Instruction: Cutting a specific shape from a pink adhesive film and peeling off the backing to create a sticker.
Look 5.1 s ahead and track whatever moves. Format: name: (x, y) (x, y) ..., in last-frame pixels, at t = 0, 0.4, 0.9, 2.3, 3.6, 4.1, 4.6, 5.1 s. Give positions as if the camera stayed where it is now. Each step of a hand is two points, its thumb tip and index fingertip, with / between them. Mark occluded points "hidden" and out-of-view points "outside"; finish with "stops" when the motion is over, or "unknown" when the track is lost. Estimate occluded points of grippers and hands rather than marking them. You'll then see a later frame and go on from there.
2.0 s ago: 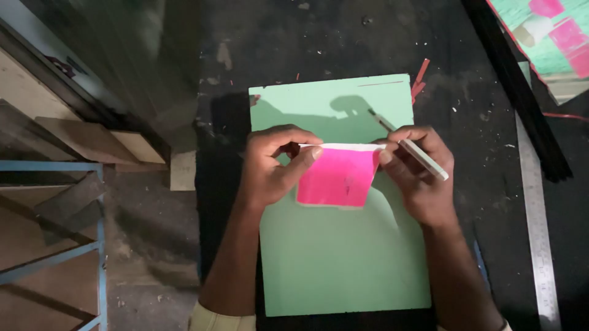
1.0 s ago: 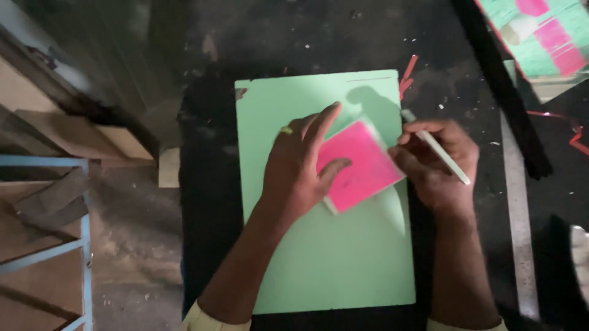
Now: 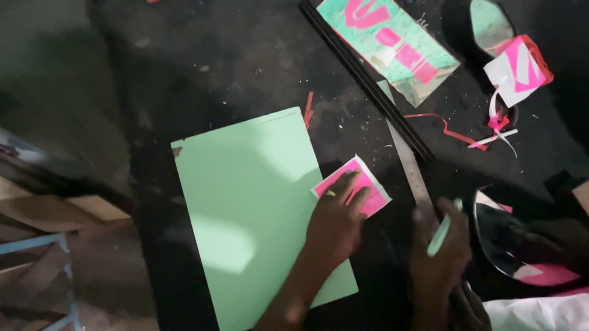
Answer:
pink adhesive film: (352, 190) (356, 198) (353, 198) (346, 187) (313, 213) stops
white craft knife: (442, 231) (446, 256) (471, 294) (467, 267) hidden (348, 321) (370, 225) (355, 210)
light green board: (260, 219) (260, 219) (260, 219) (260, 219) (218, 205) stops
steel ruler: (419, 188) (421, 208) (413, 233) (425, 200) (336, 219) (332, 226) (340, 240) (336, 241)
bundle of long black strips: (366, 81) (366, 81) (370, 102) (435, 97) stops
left hand: (366, 215)/(369, 188) (354, 225)/(349, 189) (355, 219)/(350, 189) (357, 225)/(349, 187) (345, 239)/(322, 194) (340, 242)/(320, 195) stops
right hand: (421, 211)/(443, 204) (428, 244)/(444, 237) (442, 284)/(452, 272) (435, 251)/(454, 250) unknown

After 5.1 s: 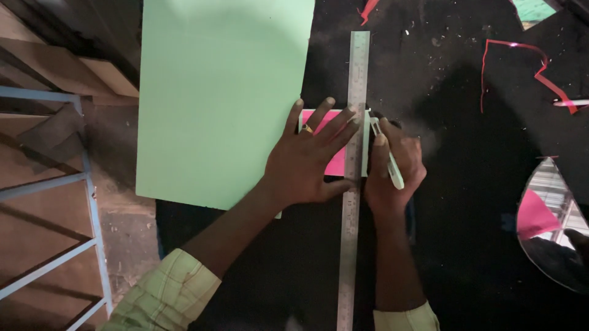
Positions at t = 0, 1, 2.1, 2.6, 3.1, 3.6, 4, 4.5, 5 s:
pink adhesive film: (335, 143) (333, 145) (332, 144) (334, 147) (332, 145) (335, 147) (340, 144) (341, 132) (359, 145)
white craft knife: (387, 154) (373, 155) (399, 249) (376, 175) (378, 160) (489, 165) (381, 205) (365, 314) outside
steel ruler: (351, 184) (348, 189) (348, 188) (349, 190) (348, 188) (353, 192) (377, 182) (390, 184) (395, 196)
thin white paper strip: hidden hidden (364, 144) (366, 139) (365, 129) (513, 105) (507, 116) stops
left hand: (355, 187)/(354, 120) (349, 188)/(355, 124) (349, 192)/(350, 125) (350, 188)/(349, 126) (352, 183)/(348, 123) (347, 167)/(341, 123) (348, 156)/(326, 129) (342, 159)/(338, 124) (379, 173)/(359, 125)
right hand: (385, 134)/(381, 124) (368, 137)/(370, 127) (386, 227)/(391, 209) (375, 155)/(376, 153) (365, 145)/(377, 142) (469, 145)/(492, 142) (361, 190)/(383, 180) (407, 310)/(426, 295) (415, 308)/(420, 281)

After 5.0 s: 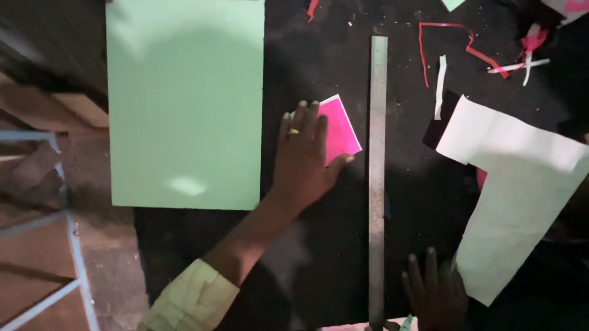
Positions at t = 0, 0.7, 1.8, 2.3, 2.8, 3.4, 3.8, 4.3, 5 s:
pink adhesive film: (328, 131) (313, 130) stops
white craft knife: (407, 323) (367, 322) (339, 330) outside outside (374, 327) (371, 194) (364, 136) (362, 134)
steel ruler: (376, 179) (341, 170) (334, 164) stops
left hand: (350, 155)/(325, 113) (349, 166)/(335, 112) (342, 166)/(334, 115) (336, 166)/(336, 116) stops
right hand: (408, 282)/(409, 256) (414, 294)/(406, 257) (414, 281)/(413, 254) (414, 286)/(413, 256) (409, 276)/(413, 253) (408, 271)/(416, 251) (397, 240)/(402, 220) (359, 126)/(363, 111) (355, 119)/(353, 106)

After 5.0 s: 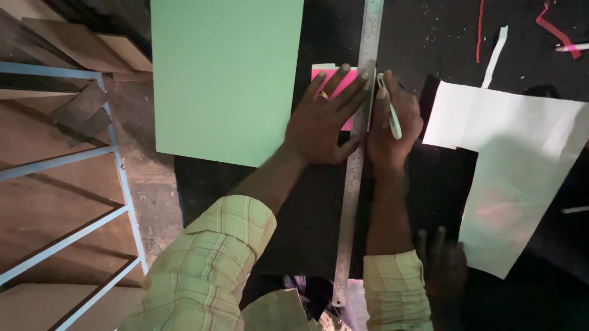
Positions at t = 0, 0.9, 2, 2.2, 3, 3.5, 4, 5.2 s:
pink adhesive film: (342, 98) (341, 98) (342, 99) (343, 98) (341, 95) (341, 95) (348, 97) (358, 87)
white craft knife: (389, 107) (380, 120) (398, 151) (390, 140) (381, 129) (437, 103) (361, 216) (391, 323)
steel ruler: (357, 141) (356, 140) (357, 142) (358, 142) (354, 139) (355, 141) (360, 146) (382, 160)
thin white paper strip: hidden hidden (373, 98) (373, 98) (371, 96) (429, 70) (501, 38) (501, 38)
left hand: (360, 138)/(368, 84) (363, 137)/(365, 84) (360, 140)/(363, 87) (360, 136)/(361, 85) (357, 132)/(359, 87) (360, 131)/(359, 86) (356, 113)/(354, 79) (349, 116)/(351, 71)
right hand: (385, 90)/(383, 78) (372, 104)/(375, 91) (383, 137)/(390, 124) (376, 122)/(389, 112) (375, 110)/(382, 101) (441, 79)/(447, 77) (351, 202)/(368, 189) (452, 167)/(470, 142)

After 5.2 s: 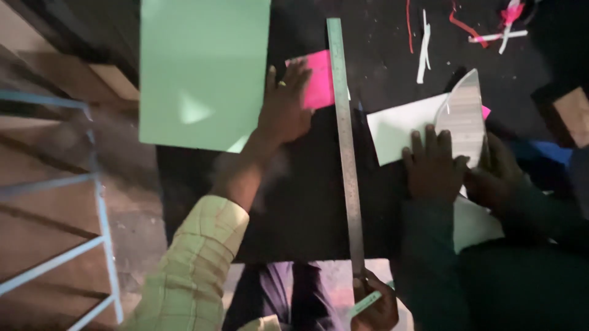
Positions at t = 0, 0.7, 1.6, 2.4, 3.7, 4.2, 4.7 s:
pink adhesive film: (315, 81) (301, 81) stops
white craft knife: (364, 304) (344, 291) (352, 256) (346, 86) (360, 156) (336, 73) (337, 62)
steel ruler: (346, 152) (326, 155) (320, 153) (313, 141) (321, 137) (322, 145) (319, 140)
thin white paper strip: hidden hidden hidden hidden (327, 76) (328, 62) (329, 65)
right hand: (404, 152)/(418, 131) (402, 157)/(415, 138) (407, 159)/(421, 142) (336, 77)/(339, 64) (340, 141)/(344, 133) (328, 70)/(336, 51) (326, 64)/(338, 40)

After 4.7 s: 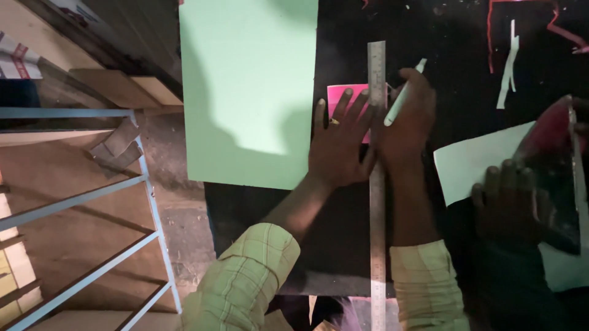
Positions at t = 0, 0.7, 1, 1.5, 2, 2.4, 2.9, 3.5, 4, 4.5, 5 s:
pink adhesive film: (357, 113) (362, 116) (363, 117) (370, 122) (379, 135) (369, 82) (406, 55) (505, 85) (402, 74) (311, 73) (304, 93)
white craft knife: (402, 96) (406, 204) (409, 289) (424, 250) (448, 184) (426, 87) (456, 75) (458, 78) (461, 81) (369, 82) (457, 97)
light green board: (248, 88) (248, 88) (248, 88) (248, 88) (248, 88) (248, 88) (277, 101) (302, 111) (309, 111) (301, 108) (301, 108)
steel ruler: (377, 184) (381, 187) (383, 183) (442, 180) (472, 142) stops
thin white paper strip: (390, 97) (526, 85) stops
left hand: (375, 147)/(372, 102) (373, 135)/(363, 99) (368, 135)/(355, 103) (370, 137)/(352, 104) (367, 143)/(361, 88) (268, 98)/(235, 74) (288, 160)/(232, 141) (380, 220)/(392, 205) (279, 75)/(223, 30) (293, 64)/(280, 26) (287, 78)/(291, 61)
right hand: (387, 96)/(406, 73) (384, 195)/(404, 182) (495, 206)/(506, 189) (513, 226)/(507, 200) (424, 165)/(445, 150) (393, 81)/(406, 70) (427, 60)/(437, 50) (503, 95)/(493, 103) (432, 75)/(444, 55) (336, 87)/(360, 54) (461, 82)/(434, 79)

